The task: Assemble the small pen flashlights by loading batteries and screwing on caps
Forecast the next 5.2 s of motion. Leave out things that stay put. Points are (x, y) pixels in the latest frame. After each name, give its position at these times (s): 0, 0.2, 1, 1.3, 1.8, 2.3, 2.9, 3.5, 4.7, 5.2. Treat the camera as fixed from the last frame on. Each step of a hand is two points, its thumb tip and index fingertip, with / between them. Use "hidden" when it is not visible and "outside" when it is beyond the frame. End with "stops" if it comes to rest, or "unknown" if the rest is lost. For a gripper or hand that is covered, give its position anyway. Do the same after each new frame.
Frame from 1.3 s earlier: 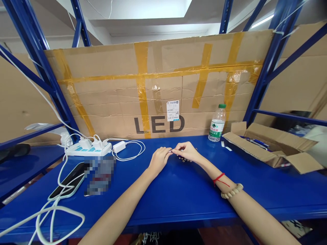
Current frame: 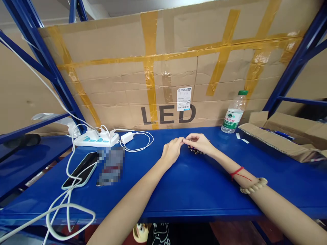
small flashlight end cap: hidden (183, 139) hidden hidden hidden (186, 134) (182, 137) (184, 138) (187, 146) (187, 145)
left hand: (183, 142)/(185, 142) (183, 141)/(184, 140) (187, 146)/(186, 143) (185, 146)/(185, 144) (183, 145)/(183, 143) (182, 140)/(184, 140) (182, 141)/(183, 141) (183, 141)/(185, 140) (187, 147)/(189, 149) (187, 148)/(189, 149)
right hand: (183, 142)/(185, 142) (183, 142)/(184, 139) (186, 143)/(186, 143) (183, 144)/(184, 143) (183, 142)/(183, 141) (186, 134)/(187, 134) (185, 138)/(182, 135) (186, 140)/(182, 136) (188, 148)/(189, 147) (188, 149)/(189, 148)

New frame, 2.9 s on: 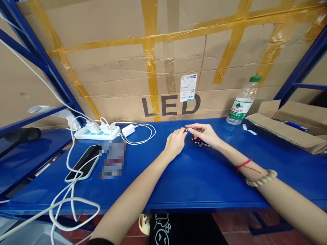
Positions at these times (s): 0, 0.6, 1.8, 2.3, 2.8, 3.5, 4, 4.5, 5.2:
red pen flashlight: (185, 131) (187, 131) (189, 138) (190, 138) (189, 137) (189, 135) (189, 136) (188, 136) (187, 134)
small flashlight end cap: (186, 129) (188, 129) (192, 137) (192, 137) (191, 136) (192, 134) (191, 136) (190, 134) (189, 132)
left hand: (186, 132)/(187, 132) (187, 133)/(189, 132) (191, 138)/(193, 140) (192, 139)/(193, 141) (191, 138)/(191, 141) (191, 137)/(193, 137) (190, 138)/(191, 136) (189, 137)/(189, 135) (188, 135)/(189, 135)
right hand: (190, 129)/(185, 126) (190, 131)/(186, 128) (193, 140)/(194, 139) (193, 140)/(194, 140) (192, 139)/(193, 139) (194, 136)/(194, 136) (192, 139)/(194, 139) (190, 136)/(195, 139) (189, 134)/(194, 137)

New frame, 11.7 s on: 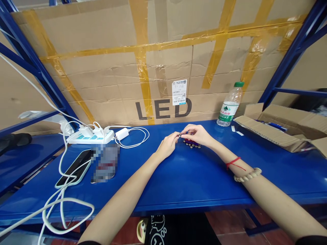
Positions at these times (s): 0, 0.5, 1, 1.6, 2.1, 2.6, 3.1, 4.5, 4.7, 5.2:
left hand: (178, 137)/(183, 137) (179, 137)/(183, 136) (178, 137)/(182, 136) (179, 139)/(183, 140) (180, 142)/(181, 142) (181, 143)/(181, 143) (181, 141)/(183, 138) (178, 137)/(178, 138) stops
right hand: (181, 136)/(181, 135) (182, 134)/(182, 134) (180, 136)/(181, 135) (182, 140)/(184, 141) (182, 142)/(185, 143) (181, 142)/(186, 143) (180, 139)/(186, 141) (179, 135)/(181, 138) (179, 134)/(180, 136) (179, 134)/(177, 132)

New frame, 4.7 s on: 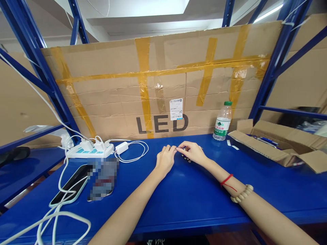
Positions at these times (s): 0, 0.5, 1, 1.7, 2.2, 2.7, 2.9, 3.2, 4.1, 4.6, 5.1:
small flashlight end cap: hidden (176, 146) (177, 147) (178, 149) (178, 152) hidden hidden hidden (178, 148) (179, 152) (179, 153)
left hand: (175, 150)/(176, 149) (175, 149)/(177, 150) (176, 150)/(178, 151) (177, 153)/(179, 152) (177, 154)/(180, 154) (177, 154)/(179, 153) (177, 153)/(178, 151) (177, 152)/(179, 148) (177, 151)/(180, 151) (178, 155)/(181, 154) (178, 155)/(181, 155)
right hand: (177, 149)/(178, 150) (178, 148)/(176, 147) (178, 150)/(176, 148) (179, 152)/(179, 153) (179, 154)/(180, 154) (178, 154)/(183, 156) (177, 152)/(182, 154) (177, 151)/(182, 153) (179, 152)/(179, 151) (181, 154)/(182, 154) (179, 156)/(182, 156)

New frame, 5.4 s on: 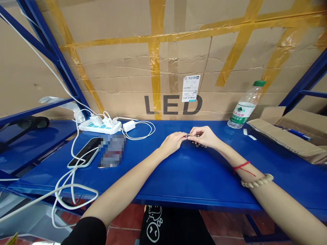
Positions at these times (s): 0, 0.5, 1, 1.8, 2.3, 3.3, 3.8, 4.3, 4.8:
right hand: (188, 139)/(192, 139) (186, 136)/(191, 138) (195, 128)/(198, 131) (195, 138)/(198, 138) (199, 145)/(196, 144) (196, 133)/(193, 132) (191, 132)/(190, 130) (189, 131)/(187, 131) (187, 132)/(187, 134)

